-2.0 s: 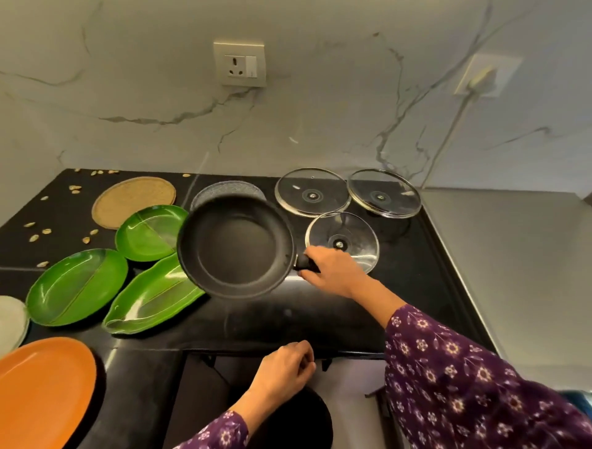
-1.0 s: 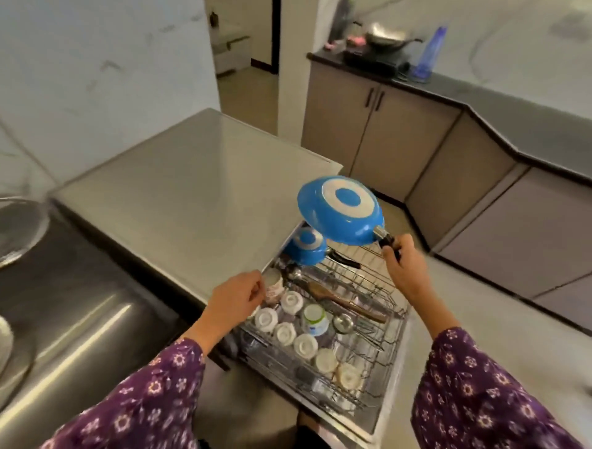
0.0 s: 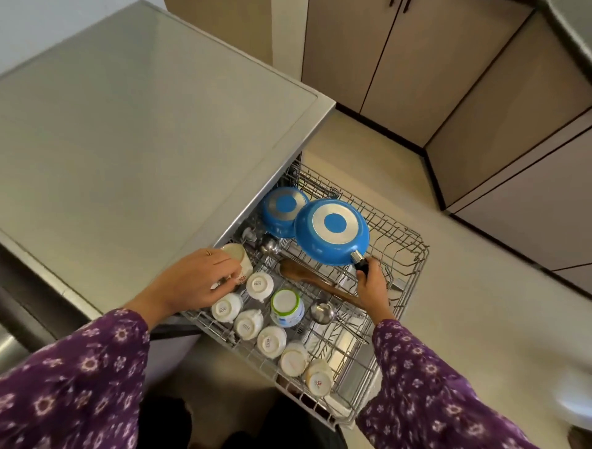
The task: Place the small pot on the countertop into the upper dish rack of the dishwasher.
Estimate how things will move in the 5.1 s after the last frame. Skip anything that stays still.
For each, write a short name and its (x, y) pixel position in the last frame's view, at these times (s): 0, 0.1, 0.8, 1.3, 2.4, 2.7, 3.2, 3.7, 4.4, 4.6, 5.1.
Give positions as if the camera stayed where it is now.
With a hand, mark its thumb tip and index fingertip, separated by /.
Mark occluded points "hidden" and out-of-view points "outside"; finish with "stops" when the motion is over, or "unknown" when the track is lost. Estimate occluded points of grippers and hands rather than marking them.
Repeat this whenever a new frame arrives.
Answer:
small blue frying pan: (332, 231) (334, 235) (337, 245) (339, 242) (342, 247) stops
wire upper dish rack: (314, 282) (314, 282) (314, 282) (314, 282) (314, 282) (314, 282) (314, 282) (314, 282) (314, 282) (319, 281) (303, 267)
left hand: (238, 277)/(233, 281) (238, 278)/(233, 283) (237, 280)/(231, 284) (236, 278)/(229, 282) outside outside outside outside (394, 417)/(381, 419) (396, 409)/(342, 395) (346, 396)/(328, 367)
right hand: (359, 272)/(362, 263) (357, 279)/(361, 270) (365, 289)/(365, 274) (361, 287)/(367, 279) (89, 355)/(86, 328) (55, 432)/(50, 404) (292, 409)/(286, 388) (401, 401)/(396, 378) (400, 335)/(394, 330) (400, 335)/(398, 320) (381, 317)/(375, 302)

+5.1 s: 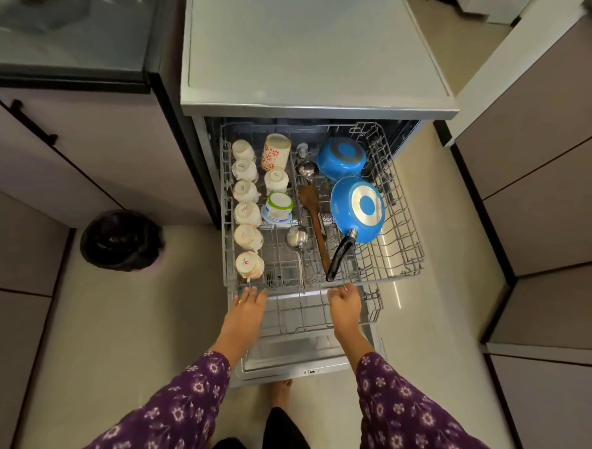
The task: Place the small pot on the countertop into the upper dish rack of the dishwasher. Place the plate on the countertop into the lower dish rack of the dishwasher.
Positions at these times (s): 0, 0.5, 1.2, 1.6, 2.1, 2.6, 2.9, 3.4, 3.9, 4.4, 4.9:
wire upper dish rack: (317, 208) (311, 172) (303, 148) (297, 145) (280, 139) stops
left hand: (253, 311)/(263, 282) (256, 265)/(262, 235) (255, 204)/(252, 174) (249, 175)/(242, 144) (237, 208)/(231, 180) (51, 215)/(37, 185) outside outside outside outside outside
right hand: (334, 295)/(342, 286) (326, 244)/(331, 238) (310, 183)/(313, 166) (304, 166)/(307, 160) (290, 186)/(298, 167) (141, 188)/(145, 179) outside outside outside outside outside

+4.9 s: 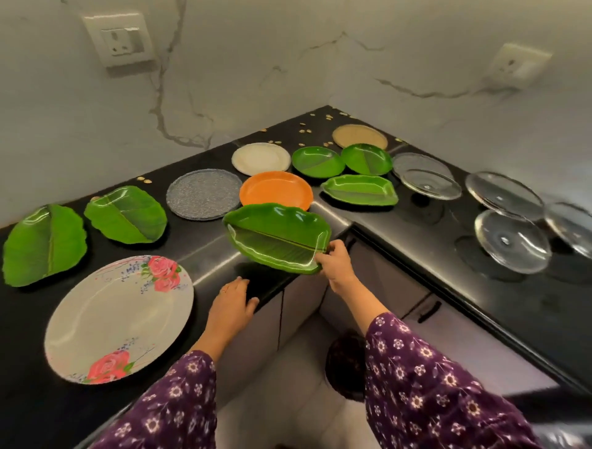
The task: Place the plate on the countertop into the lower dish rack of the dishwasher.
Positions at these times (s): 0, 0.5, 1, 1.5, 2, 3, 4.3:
green leaf-shaped plate: (278, 238) (495, 431) outside outside outside outside hidden
left hand: (256, 296)/(247, 276) (363, 421)/(363, 389) outside outside outside outside (318, 280)/(323, 261)
right hand: (315, 258)/(323, 251) outside/(519, 448) outside outside outside outside (346, 280)/(345, 276)

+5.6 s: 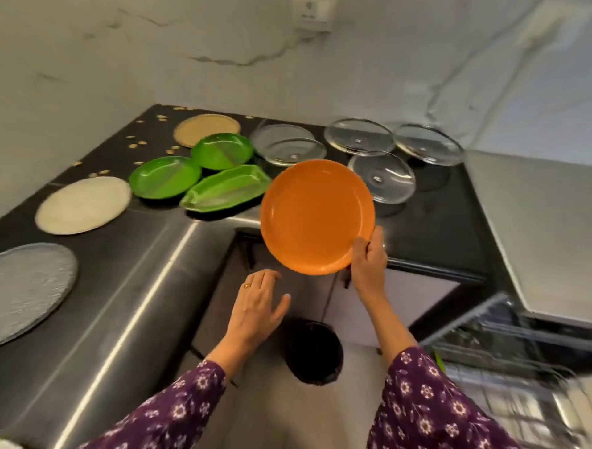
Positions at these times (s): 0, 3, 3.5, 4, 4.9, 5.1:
round orange plate: (317, 218) hidden (462, 383) stops
green leaf-shaped plate: (227, 189) (227, 189) (227, 189) (227, 189) (231, 186) (254, 181)
left hand: (288, 297)/(279, 280) (580, 332)/outside (333, 295)/(340, 270) (186, 292)/(177, 269) (219, 263)/(211, 243) (218, 264)/(211, 245)

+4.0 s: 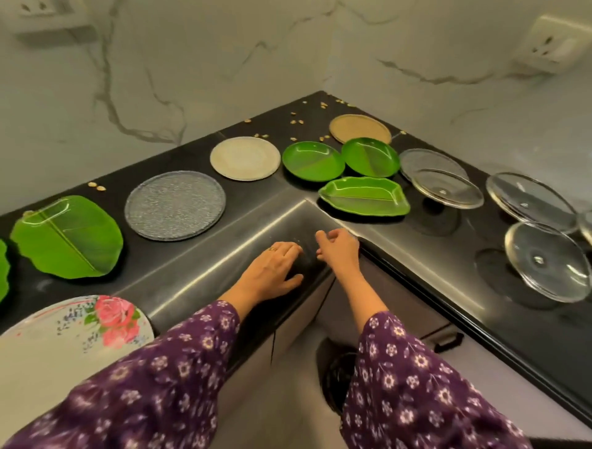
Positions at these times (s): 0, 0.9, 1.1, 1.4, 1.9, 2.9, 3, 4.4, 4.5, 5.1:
green leaf-shaped plate: (364, 196) (370, 194) (402, 202) (511, 283) outside outside outside outside outside outside
left hand: (301, 275)/(301, 250) (335, 263)/(333, 241) (334, 263)/(332, 242) (342, 267)/(335, 247) outside outside outside outside outside (495, 408)/(496, 387)
right hand: (319, 233)/(325, 240) (377, 212)/(387, 213) (415, 221)/(423, 224) (532, 306)/(542, 308) outside outside outside outside outside outside

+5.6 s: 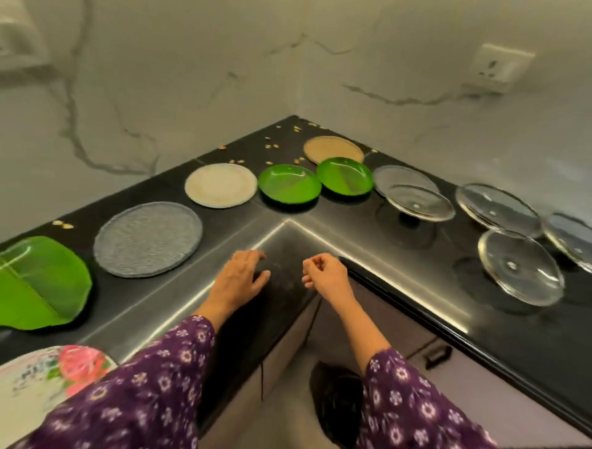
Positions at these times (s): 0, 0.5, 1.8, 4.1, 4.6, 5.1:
round green plate: (290, 184) (289, 184) outside hidden hidden outside
left hand: (266, 274)/(261, 260) (276, 256)/(273, 246) (567, 403)/(546, 386) unknown
right hand: (305, 263)/(306, 268) (289, 197)/(294, 206) outside unknown

